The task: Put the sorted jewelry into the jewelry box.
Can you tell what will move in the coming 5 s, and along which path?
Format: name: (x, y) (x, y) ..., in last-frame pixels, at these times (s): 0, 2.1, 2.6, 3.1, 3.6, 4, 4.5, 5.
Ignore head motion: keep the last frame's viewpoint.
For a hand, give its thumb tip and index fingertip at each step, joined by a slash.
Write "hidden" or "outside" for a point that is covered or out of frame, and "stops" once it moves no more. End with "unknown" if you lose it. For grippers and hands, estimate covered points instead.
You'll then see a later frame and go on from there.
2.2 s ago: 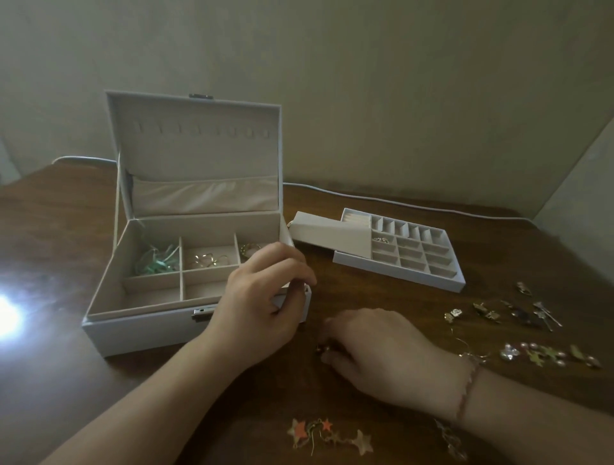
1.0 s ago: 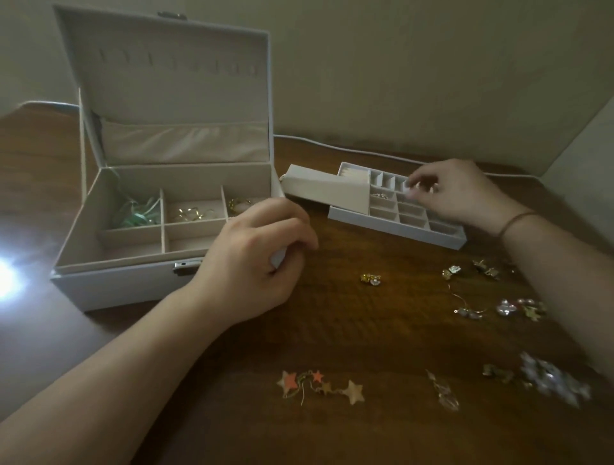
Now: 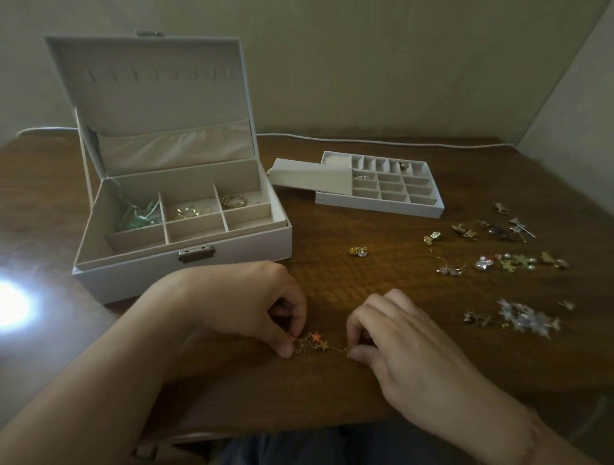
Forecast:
orange and gold star earrings: (318, 343) hidden hidden (134, 253) (134, 253) hidden hidden hidden
gold crystal stud earring: (363, 252) (363, 252) (363, 252) (363, 252) (363, 252) (366, 254) (380, 253) (395, 251)

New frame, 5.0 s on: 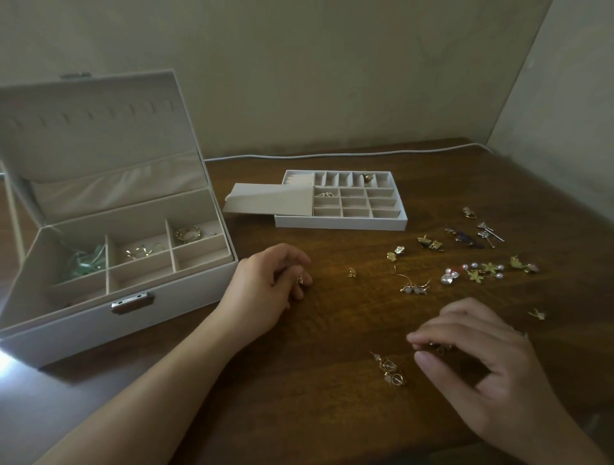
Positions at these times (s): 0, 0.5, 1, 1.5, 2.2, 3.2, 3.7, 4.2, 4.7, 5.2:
gold crystal stud earring: (301, 280) (314, 280) (325, 274) (338, 266) (352, 170) (359, 183) (359, 183) (359, 183) (359, 183) hidden
gold crystal stud earring: (352, 274) (352, 274) (347, 272) (341, 268) (354, 171) (360, 183) (360, 183) (360, 183) (360, 183) hidden
gold hook earring with gray bead: (419, 290) (419, 290) (419, 290) (419, 290) (419, 290) (419, 290) (419, 290) (430, 291) (444, 236) (426, 258)
left hand: (298, 267)/(311, 260) (308, 288)/(316, 266) (319, 286)/(322, 261) (325, 293)/(329, 243) (341, 288)/(353, 272) (337, 301)/(353, 279) (337, 302)/(353, 280) (333, 302)/(349, 284) stops
right hand: (418, 353)/(406, 339) (343, 266)/(326, 250) (321, 276)/(312, 268) (329, 275)/(322, 277) (354, 170)/(349, 170) (396, 169)/(382, 169) (432, 284)/(416, 265) (428, 291)/(432, 291) (449, 224)/(443, 232) (409, 275)/(405, 265)

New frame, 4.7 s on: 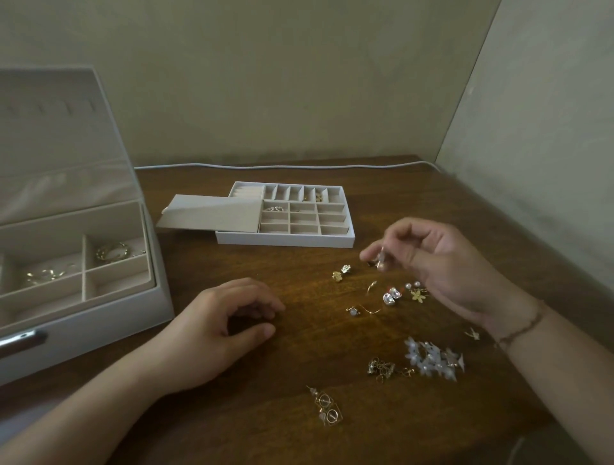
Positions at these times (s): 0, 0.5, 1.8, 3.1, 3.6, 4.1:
gold hook earring with gray bead: (382, 258) (367, 280) (315, 188) hidden hidden (303, 221)
gold hook earring with gray bead: (355, 312) (355, 312) (315, 192) hidden hidden (292, 218)
right hand: (387, 246)/(381, 254) (350, 298)/(346, 287) (311, 193)/(307, 194) (292, 216)/(291, 219) (299, 212)/(295, 214) (371, 265)/(367, 248)

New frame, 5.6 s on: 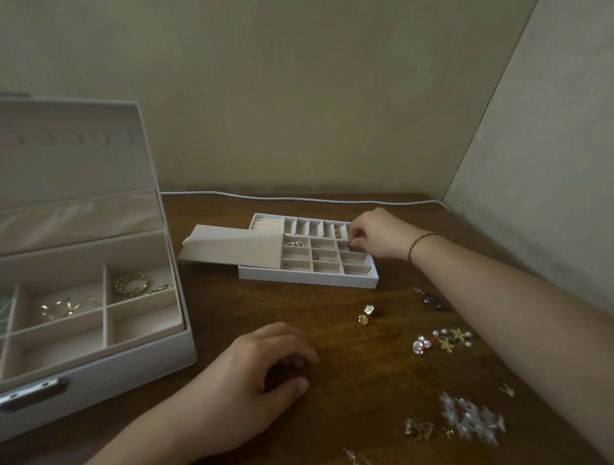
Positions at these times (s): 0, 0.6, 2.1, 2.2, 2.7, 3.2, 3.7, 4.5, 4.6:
dark purple dangling earrings: (430, 299) (434, 297) (364, 272) stops
right hand: (350, 241)/(350, 246) (425, 304)/(412, 281) (397, 242)/(380, 244) (434, 240)/(415, 240) (431, 266)/(426, 261) (429, 264)/(422, 265) (435, 266)/(430, 270) (409, 251)/(396, 252) (395, 256)/(380, 255)

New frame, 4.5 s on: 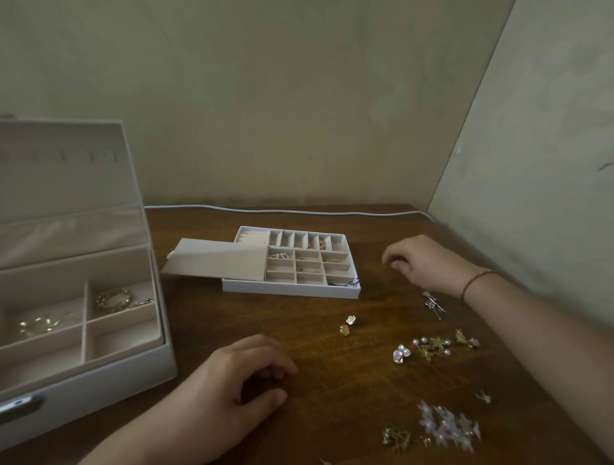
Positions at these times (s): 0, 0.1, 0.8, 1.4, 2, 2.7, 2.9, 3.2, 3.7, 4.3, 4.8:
dark purple dangling earrings: (347, 282) (347, 282) (347, 282) (347, 282) (335, 279) (182, 287) (125, 313) hidden hidden hidden hidden
gold wire spiral earrings: outside outside outside outside outside outside outside outside outside (308, 439) (293, 390)
left hand: (284, 394)/(303, 375) (285, 393)/(304, 375) (286, 393)/(304, 374) (289, 392)/(305, 372) (288, 392)/(305, 372) (284, 390)/(300, 365) (279, 391)/(294, 362) (284, 393)/(301, 367) outside/(372, 463) (313, 444)/(327, 431) (277, 401)/(286, 394)
right hand: (392, 261)/(379, 262) (377, 266)/(363, 265) (365, 279)/(346, 272) (335, 264)/(332, 259) (338, 279)/(330, 277) (193, 276)/(174, 275) (129, 304)/(118, 304) (128, 311)/(120, 318) (344, 326)/(330, 322) (355, 427)/(337, 415) (313, 342)/(301, 332)

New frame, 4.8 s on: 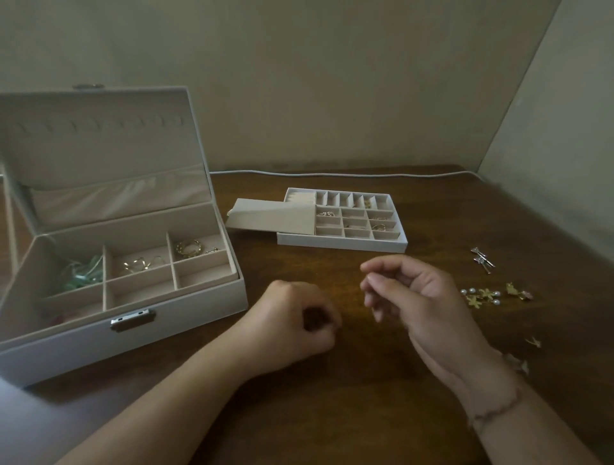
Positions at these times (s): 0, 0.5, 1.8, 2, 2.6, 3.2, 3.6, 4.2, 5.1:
gold wire spiral earrings: (350, 321) (337, 285) (327, 217) (327, 219) (328, 227) (328, 227) (328, 227) (328, 227) hidden
gold and white flower studs: (395, 276) (395, 276) (395, 276) (395, 276) (395, 273) (395, 227) (373, 215) (346, 201) (359, 204)
left hand: (335, 330)/(343, 324) (327, 288)/(332, 277) (305, 309)/(327, 310) (307, 310)/(328, 311) (307, 312)/(329, 314) (302, 309)/(328, 311) (302, 308)/(329, 308) (298, 311)/(329, 307) (299, 313)/(329, 312)
right hand: (368, 280)/(358, 270) (367, 263)/(308, 278) (330, 216)/(320, 217) (327, 219)/(317, 217) (385, 281)/(376, 259) (395, 224)/(385, 220) (386, 189)/(380, 188) (338, 190)/(334, 192) (546, 355)/(551, 366)

